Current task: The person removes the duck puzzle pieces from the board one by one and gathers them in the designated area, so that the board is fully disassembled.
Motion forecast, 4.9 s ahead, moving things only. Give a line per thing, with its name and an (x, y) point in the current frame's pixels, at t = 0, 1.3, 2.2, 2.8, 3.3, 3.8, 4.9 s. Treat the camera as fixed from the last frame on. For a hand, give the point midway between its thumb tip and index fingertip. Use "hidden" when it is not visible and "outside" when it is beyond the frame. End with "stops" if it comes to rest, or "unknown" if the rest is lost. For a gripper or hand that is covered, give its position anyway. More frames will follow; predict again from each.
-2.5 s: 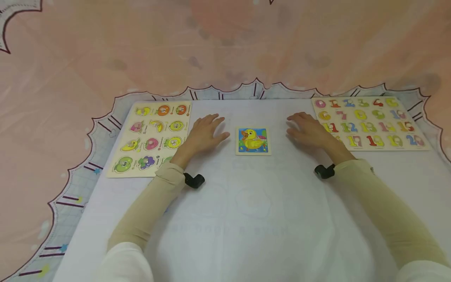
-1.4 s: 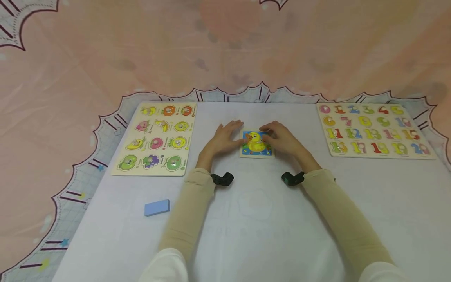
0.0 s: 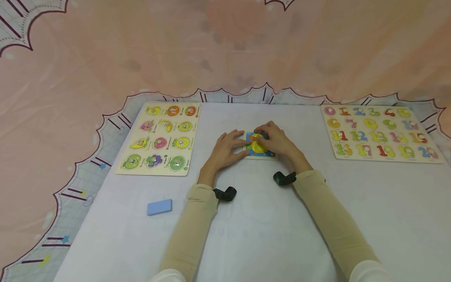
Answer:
blue puzzle piece with duck beak: (250, 136) (253, 134) (279, 130) (285, 132) (285, 134) (285, 134) hidden
right hand: (250, 136) (252, 129) (279, 125) (284, 127) (284, 129) (284, 129) (261, 134)

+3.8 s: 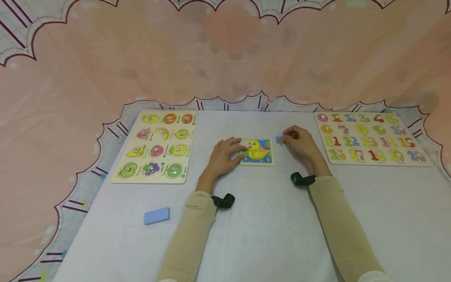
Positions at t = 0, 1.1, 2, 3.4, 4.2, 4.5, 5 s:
right hand: (280, 135) (257, 141) (247, 145) (248, 144) (252, 139) (254, 138) (261, 134)

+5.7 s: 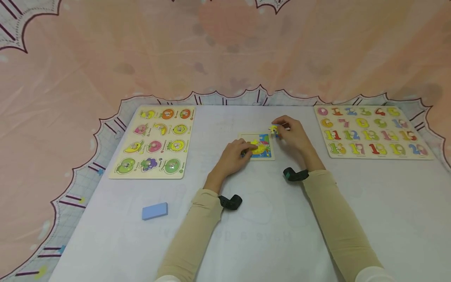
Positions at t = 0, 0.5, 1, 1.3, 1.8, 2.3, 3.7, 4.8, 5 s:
duck head puzzle piece: (273, 129) (281, 132) (288, 132) (289, 133) (289, 133) (289, 133) hidden (292, 134) (292, 134)
right hand: (271, 125) (278, 127) (286, 128) (287, 128) (287, 129) (287, 130) (268, 131) (258, 138) (258, 138)

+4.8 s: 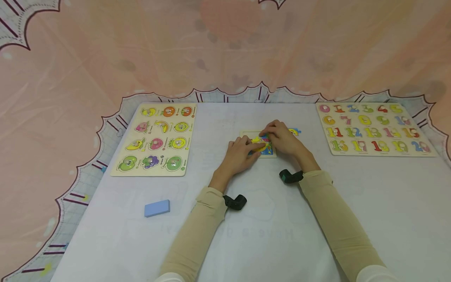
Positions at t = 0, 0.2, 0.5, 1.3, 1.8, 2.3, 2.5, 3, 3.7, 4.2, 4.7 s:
blue and green corner puzzle piece: (265, 137) (265, 137) (265, 135) (269, 131) (278, 126) (282, 129) (284, 129) (293, 133) (300, 132) stops
right hand: (259, 135) (259, 135) (259, 133) (261, 132) (271, 128) (277, 128) (280, 127) (287, 126) (296, 126) (299, 125) (300, 127)

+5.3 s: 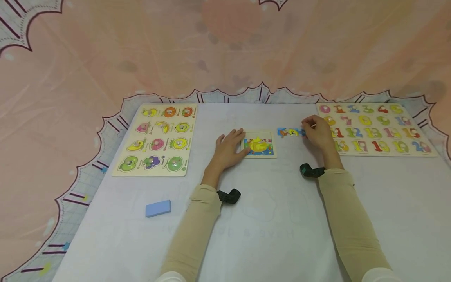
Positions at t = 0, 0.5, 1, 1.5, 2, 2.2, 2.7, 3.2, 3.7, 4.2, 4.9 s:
blue and yellow edge puzzle piece: (249, 143) (249, 143) (249, 143) (249, 143) (249, 144) (249, 144) (249, 143) (250, 144) (253, 142) (263, 138) (276, 136)
right hand: (298, 123) (280, 126) (258, 134) (250, 140) (250, 141) (250, 141) (250, 140) (249, 141) (252, 139) (262, 135) (275, 132)

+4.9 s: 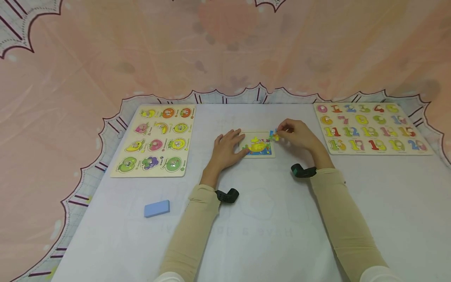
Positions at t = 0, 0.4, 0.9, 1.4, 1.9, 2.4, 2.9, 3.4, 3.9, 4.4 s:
right hand: (273, 132) (276, 134) (278, 137) (279, 138) (278, 138) (277, 137) (268, 137) (257, 138) stops

